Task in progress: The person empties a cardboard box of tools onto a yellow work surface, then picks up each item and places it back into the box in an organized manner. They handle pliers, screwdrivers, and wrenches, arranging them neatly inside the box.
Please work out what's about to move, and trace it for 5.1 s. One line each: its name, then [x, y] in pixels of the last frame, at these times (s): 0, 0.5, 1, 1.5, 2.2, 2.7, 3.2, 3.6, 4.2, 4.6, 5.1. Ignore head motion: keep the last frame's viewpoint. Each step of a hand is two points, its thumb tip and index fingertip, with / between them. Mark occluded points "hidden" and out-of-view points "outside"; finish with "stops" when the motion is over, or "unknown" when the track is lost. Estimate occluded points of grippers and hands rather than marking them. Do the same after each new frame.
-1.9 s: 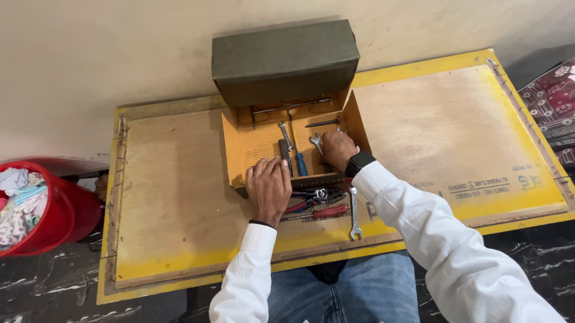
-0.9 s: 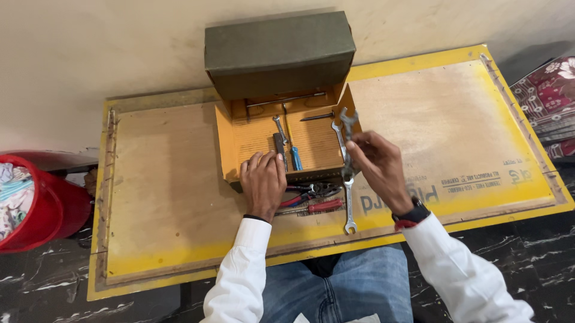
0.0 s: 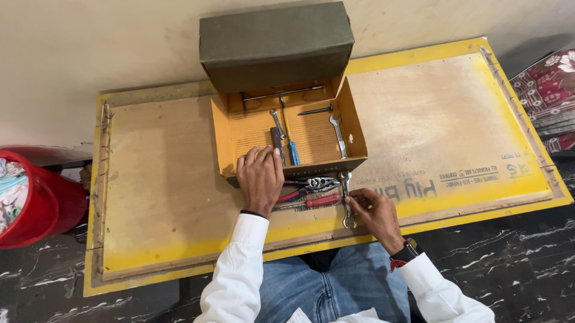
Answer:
large silver open-end wrench: [339, 135] [339, 135] [336, 127] [333, 129] [326, 139] [345, 115] [362, 199] [358, 198] [359, 197] [356, 196] [355, 190]
right hand: [349, 200]/[350, 195] [353, 189]/[355, 187] [334, 139]/[336, 131] [337, 134]/[335, 134] [325, 138]/[331, 137] [348, 117]/[346, 116] [363, 201]/[363, 192] [359, 199]/[365, 194] [358, 201]/[364, 192] [358, 198]/[358, 189] [351, 192]/[349, 178]

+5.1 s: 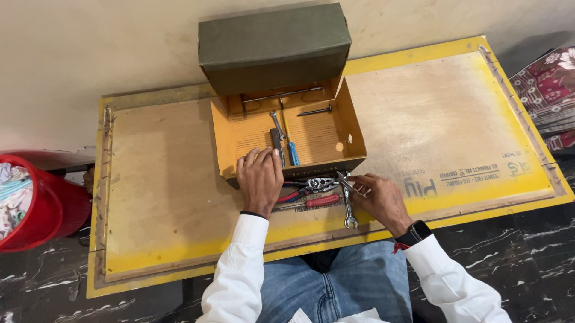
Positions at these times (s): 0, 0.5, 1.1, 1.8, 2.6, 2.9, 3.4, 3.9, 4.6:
long dark metal nail: [315, 111] [315, 111] [309, 113] [315, 114] [359, 180] [359, 183] hidden hidden hidden
right hand: [353, 193]/[350, 179] [350, 153]/[350, 148] [323, 117]/[319, 112] [319, 125]/[321, 120] [367, 188]/[365, 180] [361, 188]/[360, 179] [317, 207]/[308, 199] [325, 183]/[325, 177] [284, 152]/[295, 139]

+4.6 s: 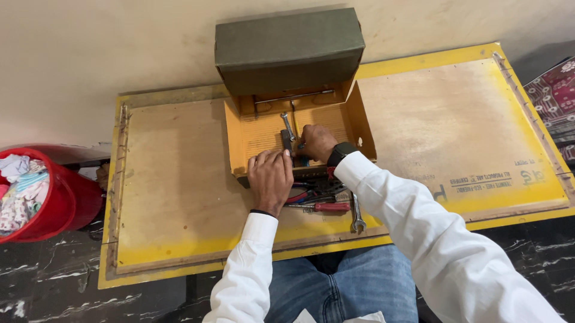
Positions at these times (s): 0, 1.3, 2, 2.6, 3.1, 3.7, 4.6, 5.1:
blue-handled screwdriver: [298, 142] [318, 218] [316, 215] stops
metal T-handle socket wrench: [293, 96] [293, 96] [293, 96] [293, 96] [292, 100] [296, 114] [312, 213] [303, 207]
left hand: [287, 152]/[284, 156] [281, 221]/[281, 210] [277, 214]/[272, 210] [267, 205]/[262, 206] [270, 204]/[262, 207] [269, 203]/[261, 208] [248, 206]/[256, 195] [250, 206]/[256, 195]
right hand: [294, 154]/[305, 141] [337, 228]/[325, 212] [337, 225]/[342, 215] [328, 154]/[332, 151] [302, 112]/[294, 98] [310, 118]/[306, 114] [329, 230]/[320, 209] [320, 217]/[306, 205]

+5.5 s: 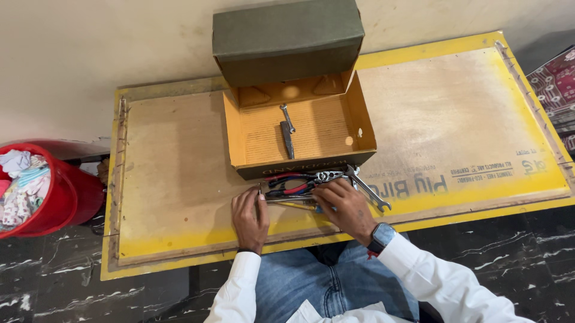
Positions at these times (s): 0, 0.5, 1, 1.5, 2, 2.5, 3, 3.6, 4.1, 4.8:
dark flat chisel: [287, 139] [287, 139] [287, 136] [286, 128] [294, 219] [248, 220] [251, 207] stops
left hand: [261, 197]/[258, 190] [261, 196]/[258, 188] [260, 195]/[258, 188] [253, 195]/[253, 188] [286, 219]/[287, 212] [247, 210]/[242, 203] [250, 195]/[242, 193] [253, 197]/[243, 194] [233, 187]/[237, 192] [234, 188]/[236, 195]
right hand: [315, 198]/[316, 192] [300, 138]/[304, 131] [283, 144]/[295, 132] [285, 130]/[291, 117] [294, 230]/[297, 214] [303, 236]/[301, 226] [316, 238]/[313, 231] [325, 202]/[320, 192] [296, 130]/[298, 123] [296, 136]/[302, 126]

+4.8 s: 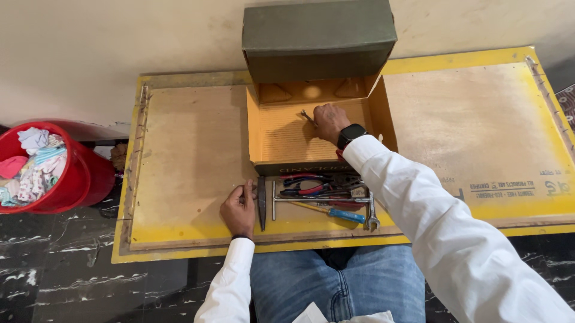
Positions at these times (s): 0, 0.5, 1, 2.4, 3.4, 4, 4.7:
small silver wrench: [311, 120] [359, 128] [389, 185] stops
red-and-black-handled pliers: [320, 183] [320, 183] [320, 183] [320, 183] [320, 183] [328, 176] [334, 174]
left hand: [250, 181]/[251, 188] [250, 180]/[251, 186] [250, 180]/[251, 184] [250, 178]/[250, 185] [293, 188]/[291, 179] [314, 181]/[320, 170] [325, 182]/[326, 167]
right hand: [314, 135]/[320, 124] [368, 142]/[368, 138] [395, 196]/[395, 190] [386, 200]/[394, 188] [385, 201]/[394, 187] [386, 199]/[394, 187] [359, 204]/[364, 186]

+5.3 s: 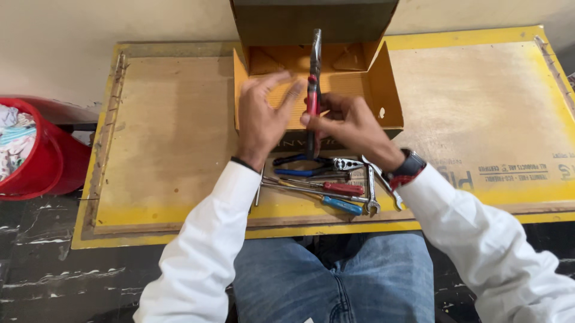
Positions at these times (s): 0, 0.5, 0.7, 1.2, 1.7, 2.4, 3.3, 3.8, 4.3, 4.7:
red-and-black-handled pliers: [314, 88] [286, 98] [276, 98] [276, 100] [265, 101] [262, 100] [259, 99] [256, 100] [257, 91] [257, 91]
left hand: [301, 90]/[288, 81] [247, 96]/[242, 54] [244, 97]/[249, 47] [241, 92]/[253, 53] [243, 87]/[248, 53] [256, 102]/[247, 79] [253, 110]/[248, 89] [261, 93]/[253, 71] [277, 80]/[261, 67] [289, 110]/[277, 97]
right hand: [307, 120]/[311, 108] [280, 103]/[296, 109] [274, 112]/[288, 112] [284, 113]/[286, 101] [277, 118]/[274, 100] [274, 122]/[261, 106] [273, 119]/[267, 117] [295, 98]/[290, 96] [322, 174]/[307, 147] [317, 178]/[307, 146]

